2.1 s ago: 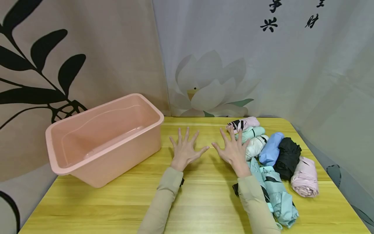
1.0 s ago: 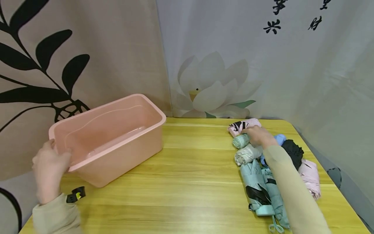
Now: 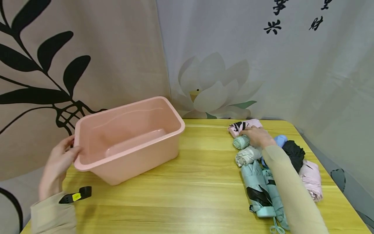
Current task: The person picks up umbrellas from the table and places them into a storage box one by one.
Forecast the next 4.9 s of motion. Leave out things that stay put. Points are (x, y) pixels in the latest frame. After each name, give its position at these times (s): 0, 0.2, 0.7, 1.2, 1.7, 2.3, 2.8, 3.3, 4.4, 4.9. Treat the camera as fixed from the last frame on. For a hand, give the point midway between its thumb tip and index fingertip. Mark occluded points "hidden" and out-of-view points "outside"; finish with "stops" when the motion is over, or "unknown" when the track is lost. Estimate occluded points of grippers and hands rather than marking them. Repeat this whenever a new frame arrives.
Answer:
pink plastic storage box: (133, 141) (138, 142) (162, 146) (178, 152) (187, 157) stops
mint green folded umbrella: (246, 140) (246, 140) (246, 140) (246, 140) (247, 140) (249, 132) (254, 119) (255, 106) (228, 97) (206, 101)
right hand: (242, 136) (242, 136) (242, 137) (241, 137) (241, 137) (244, 131) (251, 119) (252, 106) (226, 96) (201, 100)

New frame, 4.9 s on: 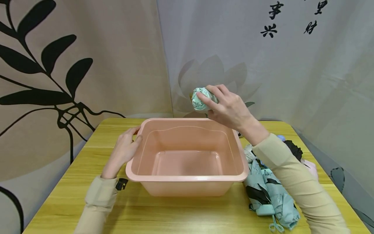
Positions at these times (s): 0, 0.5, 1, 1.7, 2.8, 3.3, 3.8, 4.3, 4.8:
mint green folded umbrella: (206, 99) (191, 109) (183, 123) (176, 130) (174, 146) (173, 148) (190, 162) stops
right hand: (201, 101) (187, 110) (178, 125) (168, 134) (165, 147) (166, 147) (169, 143) (167, 134) (179, 115)

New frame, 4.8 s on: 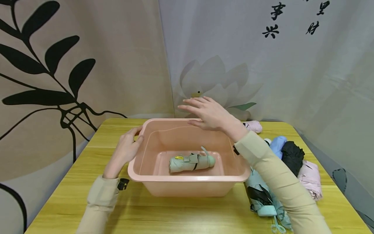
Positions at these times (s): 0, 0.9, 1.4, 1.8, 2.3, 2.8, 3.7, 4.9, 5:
pink folded umbrella with black strap: (251, 127) (251, 127) (251, 127) (251, 127) (249, 124) (251, 126) (252, 128) (239, 114) (239, 112)
right hand: (180, 115) (224, 108) (231, 125) (231, 131) (230, 133) (231, 134) (233, 128) (237, 113) (237, 111)

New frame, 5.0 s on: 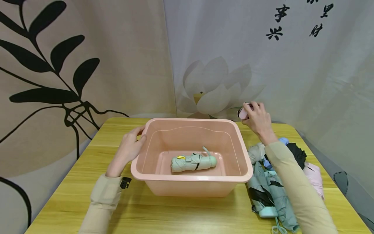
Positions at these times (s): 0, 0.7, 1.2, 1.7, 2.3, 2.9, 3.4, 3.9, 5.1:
pink folded umbrella with black strap: (246, 112) (239, 103) (227, 102) (211, 113) (198, 125) (195, 130) (191, 137) (185, 145) (184, 152)
right hand: (240, 112) (233, 104) (221, 103) (205, 113) (194, 125) (190, 131) (184, 138) (176, 145) (175, 148)

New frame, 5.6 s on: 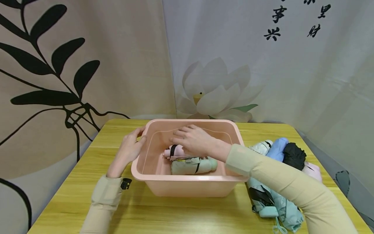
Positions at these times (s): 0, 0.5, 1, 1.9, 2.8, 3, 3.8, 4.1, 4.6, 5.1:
white folded umbrella: (261, 148) (261, 148) (261, 148) (261, 148) (261, 148) (258, 146) (255, 143) (249, 142) (245, 133) (244, 126)
right hand: (173, 142) (175, 133) (199, 116) (238, 135) (240, 157) (239, 157) (237, 148) (239, 141) (242, 134) (243, 126)

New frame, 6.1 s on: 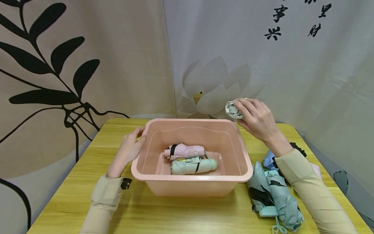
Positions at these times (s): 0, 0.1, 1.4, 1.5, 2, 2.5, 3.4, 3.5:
white folded umbrella: (236, 110) (234, 109) (200, 115) (196, 117) (184, 122) (178, 136) (178, 153) (178, 155)
right hand: (231, 110) (229, 109) (195, 115) (192, 116) (180, 122) (174, 134) (173, 149) (173, 152)

